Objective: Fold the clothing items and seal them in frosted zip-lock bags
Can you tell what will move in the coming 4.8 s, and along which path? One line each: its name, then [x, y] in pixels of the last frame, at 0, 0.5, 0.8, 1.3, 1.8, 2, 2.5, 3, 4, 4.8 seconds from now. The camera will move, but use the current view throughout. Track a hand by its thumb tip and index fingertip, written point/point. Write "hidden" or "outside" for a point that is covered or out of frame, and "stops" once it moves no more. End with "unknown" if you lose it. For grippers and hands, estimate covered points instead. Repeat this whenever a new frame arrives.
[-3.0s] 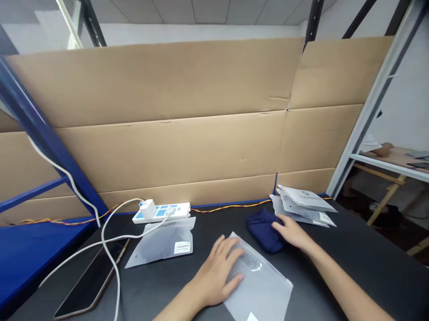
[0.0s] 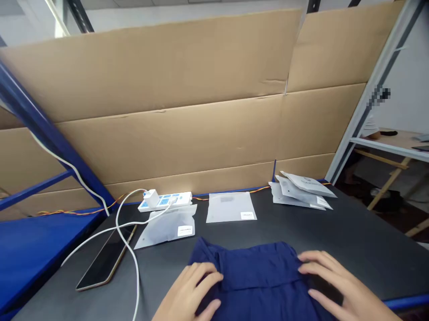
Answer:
navy blue garment: [258, 284] [246, 263] [247, 256] [246, 262] [248, 264] [250, 270] [253, 280] [244, 281] [261, 256] [279, 251]
right hand: [313, 293]/[304, 283] [272, 216]/[271, 219] [269, 211]/[269, 215] [271, 209]/[270, 215] [272, 213]/[270, 216] [272, 216]/[273, 217] [326, 295]/[308, 274] [309, 266]/[299, 256] unknown

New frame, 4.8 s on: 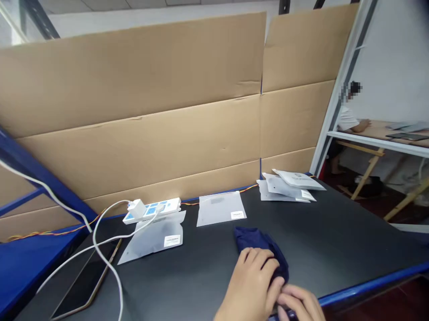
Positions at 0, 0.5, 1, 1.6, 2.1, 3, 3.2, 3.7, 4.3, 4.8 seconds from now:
navy blue garment: [263, 250] [271, 254] [310, 250] [237, 215] [229, 217] [234, 240] [240, 248] [235, 240] hidden hidden
frosted zip bag with barcode label: [221, 208] [221, 208] [224, 236] [229, 268] [234, 270] [229, 282] [228, 281] [235, 276] [243, 275] [241, 269]
left hand: [276, 276]/[282, 267] [203, 234]/[208, 230] [216, 241]/[220, 241] [215, 246]/[217, 241] [219, 238]/[222, 242] [225, 247]/[225, 248] [225, 249]/[226, 251] [219, 244]/[218, 248] [222, 257]/[220, 254] [218, 257]/[217, 257]

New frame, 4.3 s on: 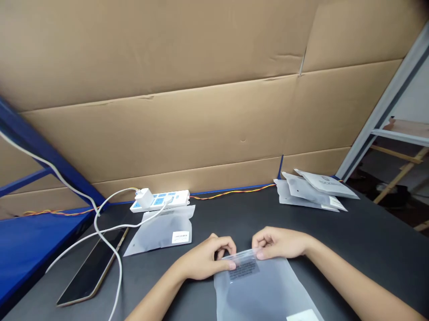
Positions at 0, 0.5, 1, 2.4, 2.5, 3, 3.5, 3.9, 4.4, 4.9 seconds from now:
frosted zip bag with barcode label: [261, 290] [259, 282] [240, 296] [175, 232] [157, 220] [155, 224] stops
left hand: [238, 267]/[234, 260] [234, 267]/[232, 265] [241, 253]/[241, 256] [219, 230]/[217, 227] [221, 236]/[221, 232] [222, 240]/[223, 242] [234, 228]/[237, 216] stops
right hand: [259, 259]/[259, 261] [259, 239]/[257, 230] [242, 261]/[234, 237] [197, 208]/[195, 204] [179, 208]/[176, 203] [215, 212]/[213, 207] [248, 220]/[242, 211] [249, 220]/[243, 210] [261, 209]/[252, 204] [339, 196]/[334, 187]

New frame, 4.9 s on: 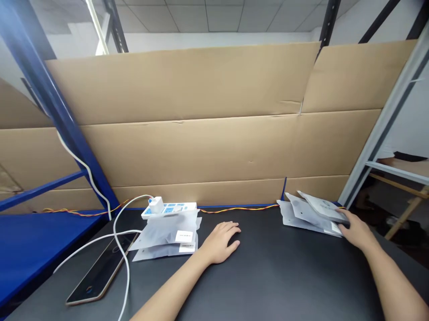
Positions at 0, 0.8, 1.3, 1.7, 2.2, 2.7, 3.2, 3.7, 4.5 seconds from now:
frosted ROCKBROS zip bag: [324, 207] [243, 258] [277, 290] [240, 252] [246, 260] [257, 284] [247, 258] [234, 223] [234, 223]
black garment: hidden hidden hidden hidden hidden hidden [270, 227] [266, 247] [255, 295]
left hand: [238, 243]/[243, 233] [235, 232]/[242, 234] [255, 246]/[253, 262] [226, 216]/[227, 226] [228, 217]/[230, 227] [245, 237]/[246, 222] [238, 260]/[243, 246] [232, 226]/[232, 216] unknown
right hand: [344, 221]/[338, 211] [248, 262]/[242, 249] [253, 241]/[256, 248] [261, 234]/[267, 244] [265, 236]/[257, 242] unknown

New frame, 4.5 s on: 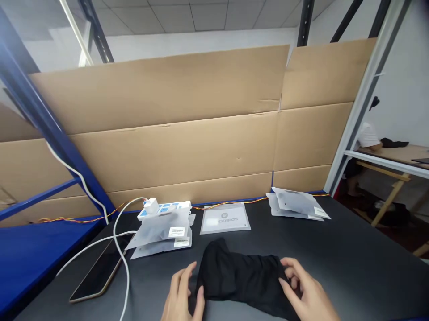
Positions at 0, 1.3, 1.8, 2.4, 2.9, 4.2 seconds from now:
black garment: [243, 278] [246, 277] [245, 278] [243, 279] [242, 268] [244, 271]
right hand: [281, 278]/[280, 266] [320, 295]/[316, 298] unknown

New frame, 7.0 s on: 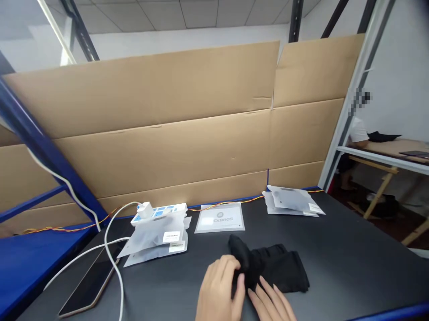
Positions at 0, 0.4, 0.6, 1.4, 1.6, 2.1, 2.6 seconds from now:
frosted ROCKBROS zip bag: [221, 218] [221, 218] [221, 218] [221, 279] [221, 282] [229, 283] [228, 282]
black garment: [268, 266] [285, 269] [280, 270] [266, 233] [249, 229] [236, 228] [236, 237]
left hand: [239, 276]/[243, 276] [293, 303]/[297, 286] [246, 256]/[251, 244] [215, 247]/[219, 249] [217, 251]/[220, 255] [221, 252]/[227, 255] [221, 248]/[225, 253]

